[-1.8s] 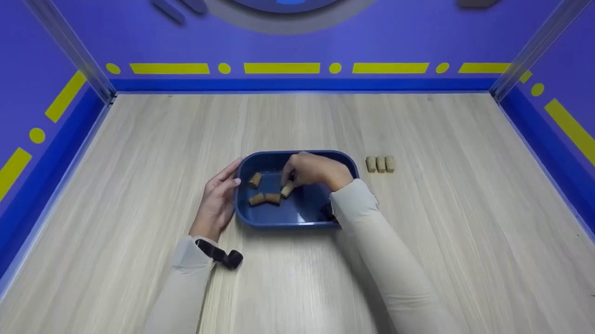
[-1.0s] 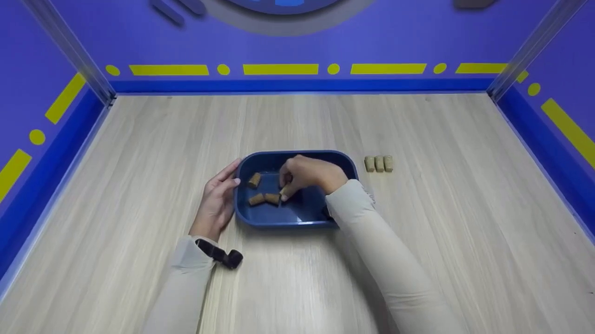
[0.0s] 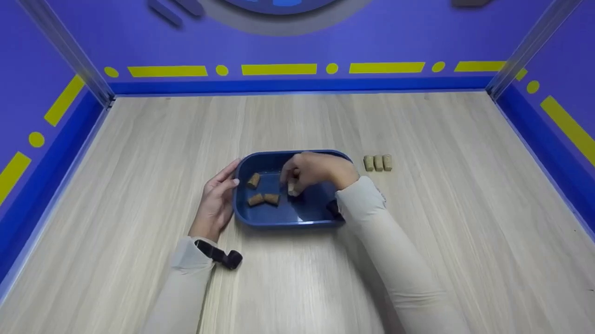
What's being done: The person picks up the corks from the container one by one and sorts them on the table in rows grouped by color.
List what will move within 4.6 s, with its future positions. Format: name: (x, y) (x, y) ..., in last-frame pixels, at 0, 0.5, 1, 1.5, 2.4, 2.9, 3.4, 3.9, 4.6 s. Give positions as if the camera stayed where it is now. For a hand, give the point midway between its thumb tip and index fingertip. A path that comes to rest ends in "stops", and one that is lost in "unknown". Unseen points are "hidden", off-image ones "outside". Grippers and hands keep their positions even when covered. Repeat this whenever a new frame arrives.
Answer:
light tan cork: (292, 188) (299, 177) (318, 162) (347, 149) (382, 154) (394, 157) (395, 160) stops
right hand: (292, 192) (302, 181) (322, 167) (350, 154) (385, 157) (398, 160) (401, 163) (401, 165) (399, 159)

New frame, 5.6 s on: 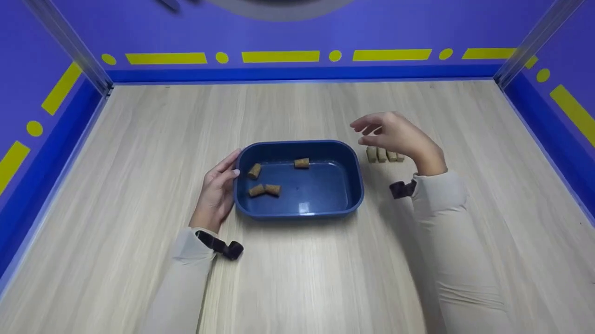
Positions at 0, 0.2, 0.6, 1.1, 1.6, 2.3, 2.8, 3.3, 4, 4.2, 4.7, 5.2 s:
dark brown cork: (301, 163) (301, 163) (301, 163) (301, 163) (301, 163) (304, 171) (307, 174) (309, 167) (324, 151) (332, 147) (353, 144) (369, 153)
right hand: (359, 139) (347, 141) (329, 153) (313, 161) (307, 167) (308, 176) (314, 179) (313, 173) (328, 157) (335, 152) (357, 147) (373, 159)

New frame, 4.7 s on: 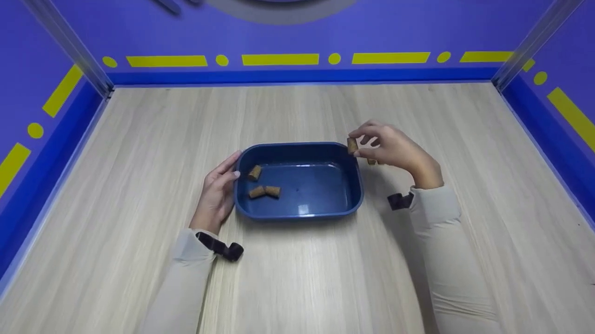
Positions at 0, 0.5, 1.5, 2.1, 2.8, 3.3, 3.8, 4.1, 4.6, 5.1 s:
dark brown cork: (352, 146) (369, 155) (374, 172) stops
right hand: (356, 149) (372, 160) (380, 176) (380, 171) (369, 155) (346, 154) (321, 163) (302, 171) (286, 185) (281, 191)

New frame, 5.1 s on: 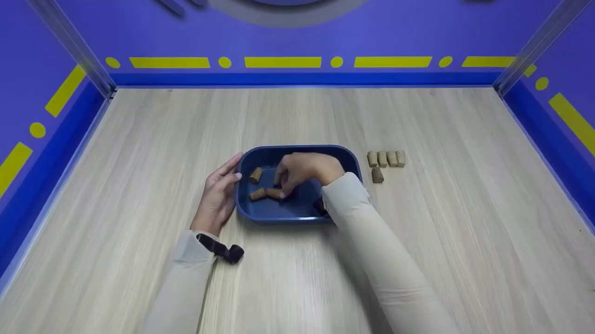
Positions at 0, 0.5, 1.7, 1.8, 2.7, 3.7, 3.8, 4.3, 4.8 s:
dark brown cork: (273, 193) (273, 193) (304, 173) (310, 171) (361, 160) (388, 172) stops
right hand: (282, 194) (280, 198) (309, 180) (313, 180) (363, 165) (394, 177) stops

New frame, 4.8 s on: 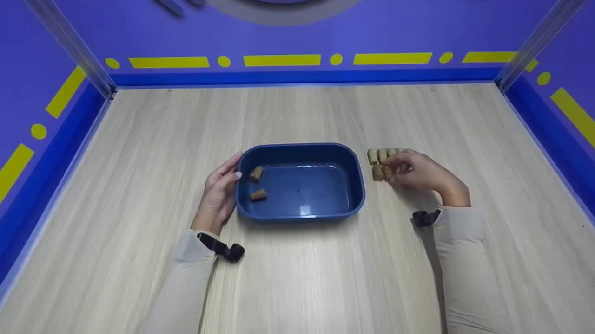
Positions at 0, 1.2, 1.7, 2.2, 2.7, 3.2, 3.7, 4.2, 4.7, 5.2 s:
dark brown cork: (256, 173) (256, 173) (256, 173) (256, 173) (256, 173) (256, 173) (256, 173) (255, 175) (264, 179) (277, 179)
right hand: (394, 176) (390, 164) (381, 154) (351, 149) (317, 149) (291, 157) (269, 169) (264, 181) (270, 185) (282, 186)

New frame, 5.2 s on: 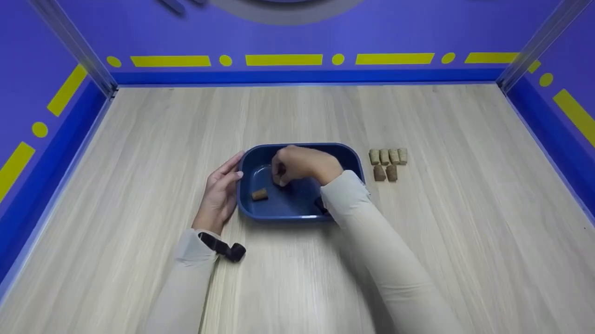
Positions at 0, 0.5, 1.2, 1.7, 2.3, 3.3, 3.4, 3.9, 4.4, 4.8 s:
dark brown cork: (278, 179) (288, 162) (330, 152) (363, 155) (391, 165) (401, 170) stops
right hand: (283, 186) (290, 169) (335, 159) (367, 160) (392, 169) (404, 177) (402, 177) (402, 177) (403, 169) (392, 160)

